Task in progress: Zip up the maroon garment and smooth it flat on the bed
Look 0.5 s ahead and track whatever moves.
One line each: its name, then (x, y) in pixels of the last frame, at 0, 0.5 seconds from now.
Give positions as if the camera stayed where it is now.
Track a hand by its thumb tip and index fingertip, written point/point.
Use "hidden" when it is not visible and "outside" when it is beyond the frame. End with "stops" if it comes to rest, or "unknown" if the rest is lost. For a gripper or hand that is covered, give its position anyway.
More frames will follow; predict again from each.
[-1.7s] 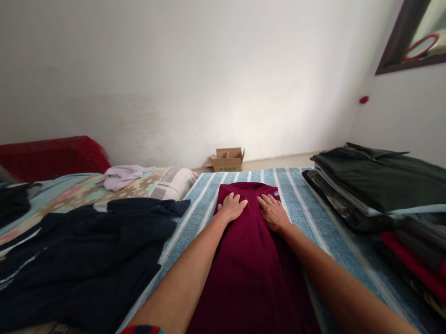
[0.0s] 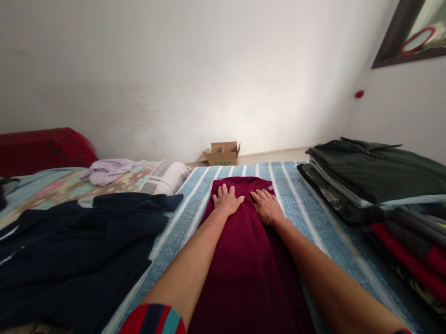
left hand: (243, 196)/(232, 188) (244, 193)/(243, 195)

